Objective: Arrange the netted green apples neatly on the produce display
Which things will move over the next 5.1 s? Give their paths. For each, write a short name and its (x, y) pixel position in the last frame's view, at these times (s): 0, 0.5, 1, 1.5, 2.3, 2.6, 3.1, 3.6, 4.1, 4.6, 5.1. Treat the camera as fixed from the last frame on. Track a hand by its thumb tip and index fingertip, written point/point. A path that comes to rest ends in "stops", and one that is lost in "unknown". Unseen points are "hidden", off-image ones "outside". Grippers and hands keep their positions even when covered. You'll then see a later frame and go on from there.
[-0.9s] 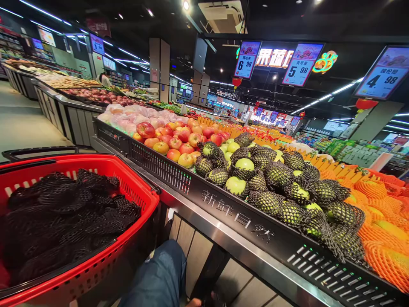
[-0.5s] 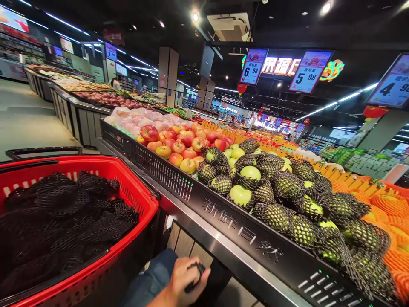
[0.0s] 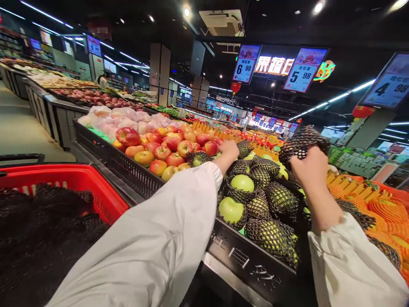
green apple: hidden hidden (237, 143) (263, 141) (277, 162) (276, 162) (277, 164) (276, 162) (278, 164) (282, 165) (287, 162)
black foam fruit net: (303, 143) (287, 164) (290, 161) (289, 159) (285, 163) (283, 164) (277, 160) (276, 158) (275, 162) (278, 164) (288, 161)
black foam fruit net: hidden hidden hidden (252, 144) (261, 156) (260, 154) (254, 150) (254, 152) (255, 149) (255, 151) (263, 161)
right hand: (291, 161)/(295, 157) (280, 172)/(277, 166) (283, 168)/(280, 160) (275, 167)/(276, 161) unknown

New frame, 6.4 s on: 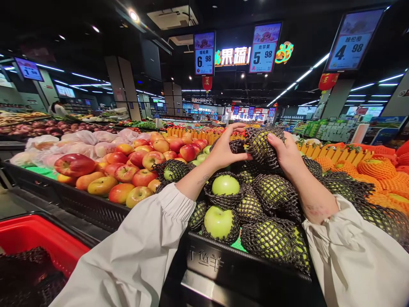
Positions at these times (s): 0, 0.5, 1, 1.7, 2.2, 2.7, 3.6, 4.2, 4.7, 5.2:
green apple: (264, 147) (239, 130) (195, 142) (203, 147) stops
black foam fruit net: (264, 146) (240, 130) (195, 140) (202, 146) stops
black foam fruit net: (237, 147) (222, 136) (221, 142) (221, 147) (218, 152) (217, 150) (234, 151) (250, 151) (252, 149) (249, 147)
left hand: (253, 158)/(248, 129) (241, 143)/(229, 124) (207, 140)/(190, 140) (217, 160)/(223, 156) (215, 163)/(209, 158) (219, 162)/(209, 156) unknown
right hand: (266, 134)/(268, 135) (272, 133)/(267, 129) (273, 133)/(267, 130) (273, 134)/(265, 130) (272, 134)/(264, 131) (272, 134)/(263, 132) (266, 136)/(262, 132) (254, 149)/(260, 146) (264, 150)/(269, 140) (263, 151)/(258, 136)

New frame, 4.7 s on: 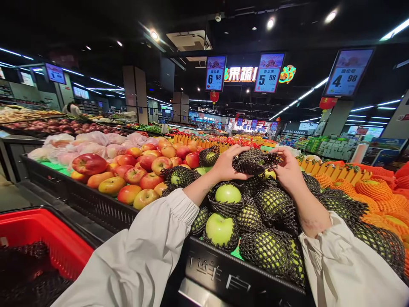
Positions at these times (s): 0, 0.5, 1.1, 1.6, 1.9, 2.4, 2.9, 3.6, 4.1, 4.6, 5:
green apple: (252, 164) (250, 162) (252, 161) (263, 164) (267, 162) (254, 167) (264, 160) (257, 171) (258, 166) (252, 163) (255, 164)
black foam fruit net: (254, 162) (251, 160) (253, 160) (264, 162) (267, 161) (254, 166) (264, 159) (258, 167) (259, 166) (254, 163) (257, 162)
black foam fruit net: hidden hidden hidden (240, 161) (240, 160) (228, 151) (236, 156) (235, 157) (242, 168) hidden hidden
left hand: (252, 177)/(254, 150) (248, 172)/(250, 145) (248, 173)/(253, 145) (256, 177)/(257, 152) (254, 165)/(247, 163) (245, 151)/(240, 152) (250, 161)/(245, 158) (246, 158)/(244, 158) (250, 179)/(264, 152) (247, 177)/(252, 147) (251, 177)/(252, 160)
right hand: (265, 164)/(270, 155) (264, 165)/(260, 151) (259, 164)/(260, 150) (263, 162)/(270, 149) (264, 162)/(270, 148) (254, 177)/(256, 150) unknown

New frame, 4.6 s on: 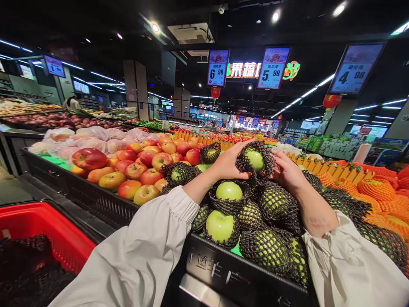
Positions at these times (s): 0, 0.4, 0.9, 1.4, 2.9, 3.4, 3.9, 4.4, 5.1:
green apple: (254, 160) (257, 162) (261, 160) (252, 153) (208, 155) stops
black foam fruit net: (256, 160) (259, 160) (260, 157) (252, 150) (209, 154) stops
left hand: (249, 175)/(255, 144) (253, 175)/(254, 157) (255, 177)/(256, 147) (253, 173)/(252, 153) (210, 159)/(206, 150) (215, 177)/(213, 171) (212, 177)/(216, 173) (213, 172)/(213, 164) (217, 155)/(208, 146)
right hand: (267, 154)/(267, 154) (270, 154)/(274, 152) (252, 182)/(251, 162) (256, 168)/(265, 149) (263, 156)/(267, 147) (262, 157)/(263, 150) stops

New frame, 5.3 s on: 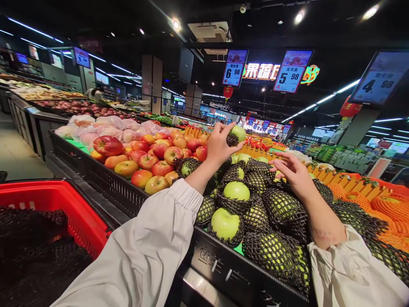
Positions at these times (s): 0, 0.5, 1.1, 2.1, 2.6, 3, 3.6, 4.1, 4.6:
green apple: (237, 135) (264, 167) (273, 171) (279, 168) (276, 171) (277, 171) (275, 175) (279, 168) (275, 176)
black foam fruit net: (231, 140) (250, 163) (252, 157) (246, 143) (266, 151) (263, 151) (258, 154) (258, 159) (270, 157)
left hand: (241, 143)/(234, 124) (262, 178)/(270, 157) (247, 161)/(250, 148) (244, 147)/(241, 143) (260, 156)/(256, 158) (254, 146)/(243, 154) (259, 156)/(258, 147) (254, 145)/(247, 155) (262, 162)/(258, 156)
right hand: (273, 161)/(273, 155) (262, 174)/(262, 157) (270, 163)/(269, 167) (264, 169)/(274, 162) (265, 175)/(267, 164) (265, 176)/(268, 164) (266, 181)/(264, 168) (266, 169)/(272, 161) (267, 184)/(264, 166)

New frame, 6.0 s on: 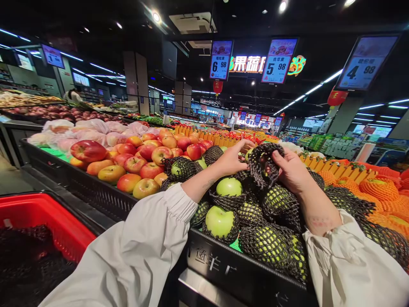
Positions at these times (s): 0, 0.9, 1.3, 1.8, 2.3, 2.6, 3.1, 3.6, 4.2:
green apple: (252, 157) (258, 156) (259, 159) (258, 160) (254, 153) (250, 151) (253, 154) (262, 157) (257, 153)
black foam fruit net: (265, 164) (267, 162) (260, 159) (259, 157) (258, 151) (253, 148) (255, 153) (259, 156) (257, 152)
left hand: (255, 167)/(254, 149) (258, 160)/(253, 160) (249, 149)/(244, 151) (242, 160)/(251, 159) (259, 166)/(256, 148) (254, 153)/(249, 148) (252, 157)/(253, 150) (246, 148)/(252, 145) (258, 160)/(252, 137)
right hand: (271, 150)/(264, 148) (261, 157)/(265, 139) (263, 152)/(261, 150) (264, 153)/(260, 152) (268, 153)/(276, 145) (264, 166)/(261, 142) (253, 171)/(262, 142) (255, 166)/(262, 146) (251, 168)/(263, 140)

